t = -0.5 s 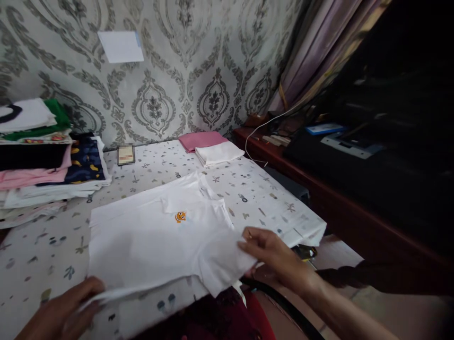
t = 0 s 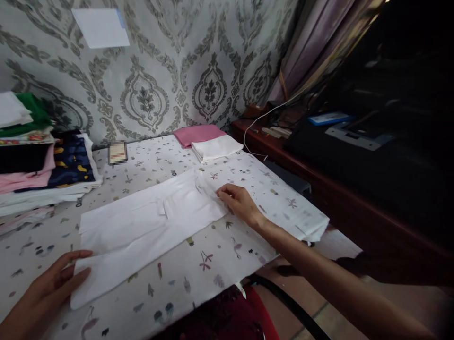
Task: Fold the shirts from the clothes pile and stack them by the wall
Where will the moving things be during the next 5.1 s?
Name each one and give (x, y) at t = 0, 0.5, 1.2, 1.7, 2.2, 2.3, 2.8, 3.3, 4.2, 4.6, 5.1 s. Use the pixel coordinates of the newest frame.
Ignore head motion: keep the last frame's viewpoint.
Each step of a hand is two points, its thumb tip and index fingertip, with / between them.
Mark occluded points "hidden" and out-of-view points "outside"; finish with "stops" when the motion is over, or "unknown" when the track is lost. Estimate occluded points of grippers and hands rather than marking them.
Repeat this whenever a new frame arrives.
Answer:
white shirt with small orange print: (152, 230) (154, 222) (161, 218) (163, 223) (159, 220) (159, 221) (154, 220) stops
right hand: (218, 192)/(216, 197) (223, 194)/(221, 203) (225, 206)/(220, 198) (231, 195)/(223, 195) (227, 207)/(220, 199) (227, 208)/(219, 200) (211, 210)/(212, 213) (211, 211)/(211, 213) (175, 202)/(171, 193) (175, 199)/(170, 192) (170, 199)/(161, 200)

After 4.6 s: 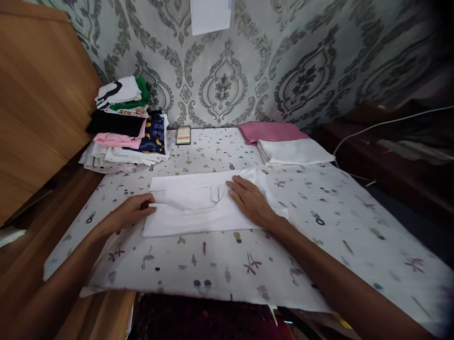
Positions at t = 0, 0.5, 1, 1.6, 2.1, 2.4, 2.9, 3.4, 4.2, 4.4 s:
left hand: (156, 209)/(151, 212) (186, 216)/(191, 217) (210, 217)/(216, 215) (219, 203)/(219, 206) (214, 188)/(216, 191) (220, 206)/(222, 194) (179, 213)/(179, 201) (160, 208)/(154, 206) (178, 232)/(176, 207) (167, 236)/(162, 207)
right hand: (231, 192)/(226, 183) (225, 190)/(216, 188) (225, 184)/(223, 184) (230, 178)/(226, 177) (230, 180)/(226, 181) (218, 189)/(215, 183) (216, 192)/(211, 182) (215, 191)/(211, 182) (181, 223)/(177, 224) (176, 229)/(172, 228)

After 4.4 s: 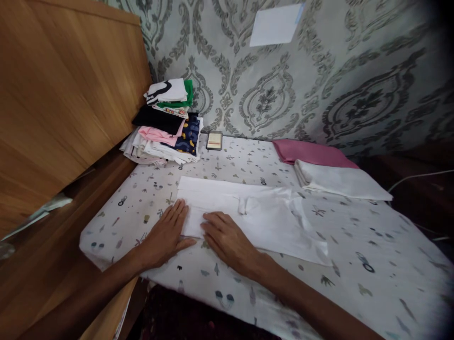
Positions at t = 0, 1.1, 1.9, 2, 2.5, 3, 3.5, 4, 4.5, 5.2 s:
white shirt with small orange print: (245, 216) (249, 211) (265, 220) (265, 220) (264, 219) (265, 219) (258, 218) (258, 218) (265, 220) (290, 224)
left hand: (193, 238)/(190, 208) (207, 170)/(208, 168) (242, 185)/(239, 185) (244, 183)/(239, 184) (249, 184)/(244, 186) (229, 184)/(231, 184) (224, 196)/(222, 181) (233, 232)/(234, 210) (231, 201)/(220, 200) (306, 218)/(307, 208)
right hand: (205, 233)/(199, 231) (207, 223)/(205, 221) (248, 233)/(244, 228) (247, 235)/(241, 223) (254, 238)/(247, 216) (257, 200)/(250, 196) (244, 189)/(239, 189) (238, 204)/(232, 192) (240, 207)/(232, 195) (327, 199)/(295, 188)

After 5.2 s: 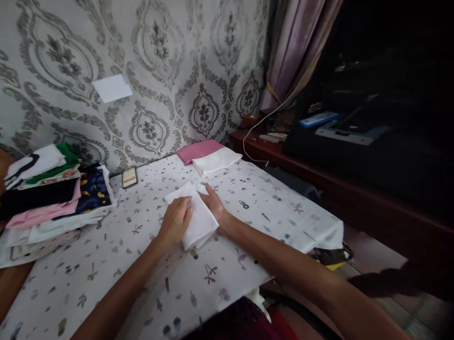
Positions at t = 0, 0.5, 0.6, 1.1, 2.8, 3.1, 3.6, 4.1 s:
white shirt with small orange print: (193, 215) (197, 208) (198, 206) (200, 202) (202, 207) (203, 198) (220, 149) (219, 155)
left hand: (193, 206)/(195, 198) (205, 208)/(203, 195) (210, 219)/(207, 205) (207, 234)/(213, 228) (198, 226)/(195, 226) (184, 207)/(183, 205) (202, 156)/(199, 153) (199, 159)/(195, 161)
right hand: (204, 183)/(185, 188) (199, 186)/(197, 180) (200, 191)/(199, 179) (207, 191)/(200, 181) (193, 195)/(192, 187) (211, 186)/(213, 182) (235, 149)/(233, 145) (235, 155)/(233, 150)

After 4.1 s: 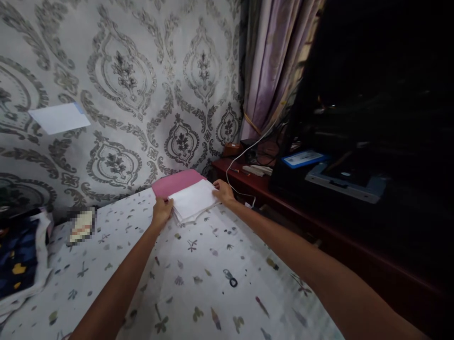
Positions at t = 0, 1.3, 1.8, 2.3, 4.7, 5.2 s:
white shirt with small orange print: (193, 200) (202, 195) stops
left hand: (172, 199)/(168, 200) (187, 196)/(181, 194) (185, 202)/(178, 197) (67, 251)/(73, 239) outside outside
right hand: (214, 192)/(213, 186) (217, 186)/(220, 186) (204, 188)/(206, 180) unknown

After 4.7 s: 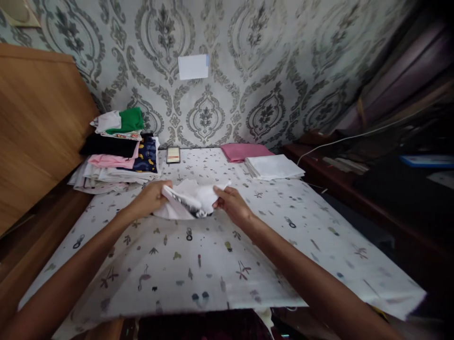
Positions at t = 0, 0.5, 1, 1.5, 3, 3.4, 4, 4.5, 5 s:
white shirt with black lettering: (190, 199) (193, 221) (186, 221) (174, 225) (202, 215) (202, 216) (204, 214) (198, 209) (221, 210)
left hand: (167, 194)/(170, 197) (150, 225)/(155, 231) (141, 223)/(141, 233) (118, 211)/(116, 217) (154, 179)/(156, 180) (156, 177)/(156, 179) (182, 177)/(183, 176) (238, 175)/(240, 176) (255, 171)/(257, 172)
right hand: (211, 185)/(214, 196) (252, 231)/(267, 250) (221, 210)/(215, 207) (231, 220)/(221, 223) (228, 206)/(225, 196) (232, 180)/(230, 184) (246, 187)/(248, 185) (260, 213)/(262, 213) (295, 213)/(299, 216)

